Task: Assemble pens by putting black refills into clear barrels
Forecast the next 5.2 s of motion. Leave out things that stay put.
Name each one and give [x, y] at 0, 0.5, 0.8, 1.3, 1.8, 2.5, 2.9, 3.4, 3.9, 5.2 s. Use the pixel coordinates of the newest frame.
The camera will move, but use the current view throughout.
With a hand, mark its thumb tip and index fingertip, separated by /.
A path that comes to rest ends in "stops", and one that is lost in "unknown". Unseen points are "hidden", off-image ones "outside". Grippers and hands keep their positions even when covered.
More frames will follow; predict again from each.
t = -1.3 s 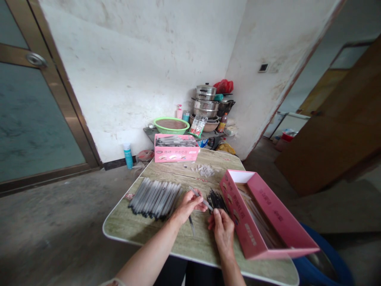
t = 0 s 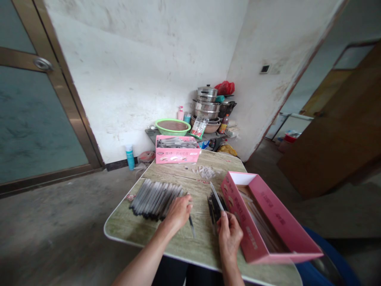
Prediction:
clear pen with black refill: [217, 199] [218, 199] [217, 199] [214, 198] [215, 199] [218, 201] [215, 200] [210, 202] [206, 200] [205, 202]
clear pen with black tip: [191, 224] [179, 206] hidden hidden hidden hidden hidden hidden hidden hidden
pile of small clear end caps: [205, 172] [205, 172] [207, 172] [209, 172] [206, 183] [205, 187] stops
right hand: [224, 213]/[221, 217] [225, 214]/[221, 217] [224, 213]/[221, 216] [221, 212]/[218, 215] [221, 213]/[219, 214] [224, 212]/[219, 216] [222, 213]/[218, 216] [217, 214]/[214, 217] [215, 214]/[212, 217] [213, 216]/[211, 227]

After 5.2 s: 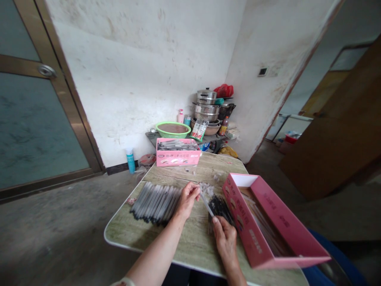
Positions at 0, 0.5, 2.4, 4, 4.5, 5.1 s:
clear pen with black refill: [207, 205] [181, 210] stops
left hand: [200, 189]/[199, 189] [173, 159]/[171, 160] [206, 199]/[209, 197] [207, 213]/[206, 212] [206, 209]/[206, 210] [209, 207]/[211, 205]
right hand: [215, 219]/[214, 230] [221, 218]/[216, 217] [227, 216]/[223, 216] unknown

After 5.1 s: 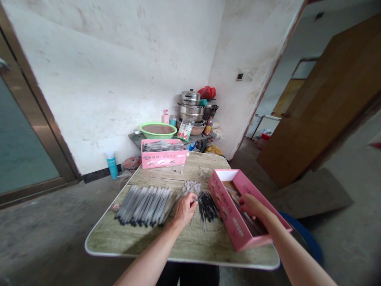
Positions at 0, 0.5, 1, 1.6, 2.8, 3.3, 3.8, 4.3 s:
clear pen barrel: [240, 206] [228, 183] [226, 183] [201, 199] [186, 193] [189, 195] [191, 195] [182, 191]
black pen refill: [196, 201] [194, 211] [204, 199] [197, 207] hidden hidden hidden hidden
left hand: [197, 203]/[198, 201] [198, 199]/[197, 200] [200, 201]/[199, 202] [197, 197]/[199, 199] [185, 188]/[184, 191] [184, 187]/[184, 191] [185, 187]/[185, 192] [181, 186]/[181, 188]
right hand: [242, 207]/[242, 207] [227, 180]/[226, 184] [225, 180]/[225, 184] [200, 192]/[201, 195] [202, 196]/[200, 199] [196, 188]/[195, 188] [202, 195]/[204, 197] [198, 212]/[194, 213]

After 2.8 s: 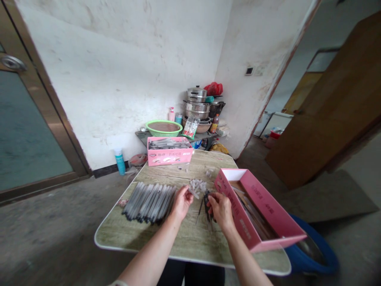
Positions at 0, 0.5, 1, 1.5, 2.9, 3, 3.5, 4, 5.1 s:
clear pen barrel: [192, 191] [195, 194] [196, 194] [187, 190] [200, 198] stops
right hand: [208, 195]/[206, 199] [201, 187]/[200, 186] [209, 195]/[210, 196] [203, 211]/[199, 212] [211, 207]/[212, 205] stops

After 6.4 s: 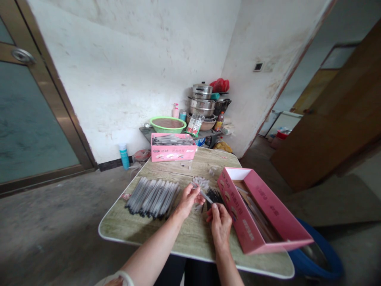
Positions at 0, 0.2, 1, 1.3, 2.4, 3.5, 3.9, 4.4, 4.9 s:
clear pen barrel: [206, 196] [206, 197] [206, 196] [206, 197] [215, 193] [207, 196] [203, 197] [201, 195] [199, 196]
left hand: [200, 188]/[200, 188] [200, 188]/[200, 188] [200, 188]/[200, 188] [202, 189]/[201, 190] [202, 194]/[204, 192] [197, 188]/[199, 184] [188, 181]/[187, 179] [192, 184]/[191, 182] [192, 183]/[192, 183]
right hand: [215, 205]/[211, 210] [217, 204]/[211, 214] [217, 205]/[211, 211] [216, 204]/[211, 216] [224, 207]/[218, 215] [216, 207]/[212, 216] [213, 208]/[211, 218] [212, 207]/[209, 216] [209, 208]/[207, 218]

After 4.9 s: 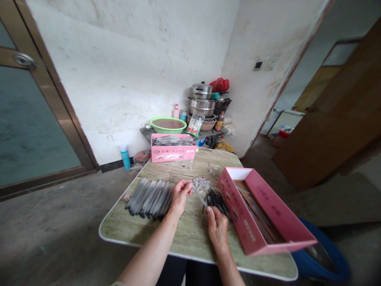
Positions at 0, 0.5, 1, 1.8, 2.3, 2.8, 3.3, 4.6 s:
clear pen barrel: [199, 197] [193, 206] [183, 211] hidden hidden hidden hidden hidden
clear pen barrel: hidden hidden hidden hidden hidden hidden [255, 207] [224, 189]
left hand: [192, 183]/[192, 183] [171, 179]/[172, 175] [187, 199]/[193, 191] [187, 202]/[192, 193] [199, 205]/[204, 204] [201, 210]/[204, 204] [196, 209]/[202, 202] [203, 208]/[201, 206]
right hand: [210, 208]/[207, 219] [198, 217]/[199, 225] [186, 212]/[188, 218] [221, 235]/[216, 239] [260, 214]/[255, 209] [255, 226]/[250, 221] [251, 207]/[253, 207] [222, 181]/[223, 187]

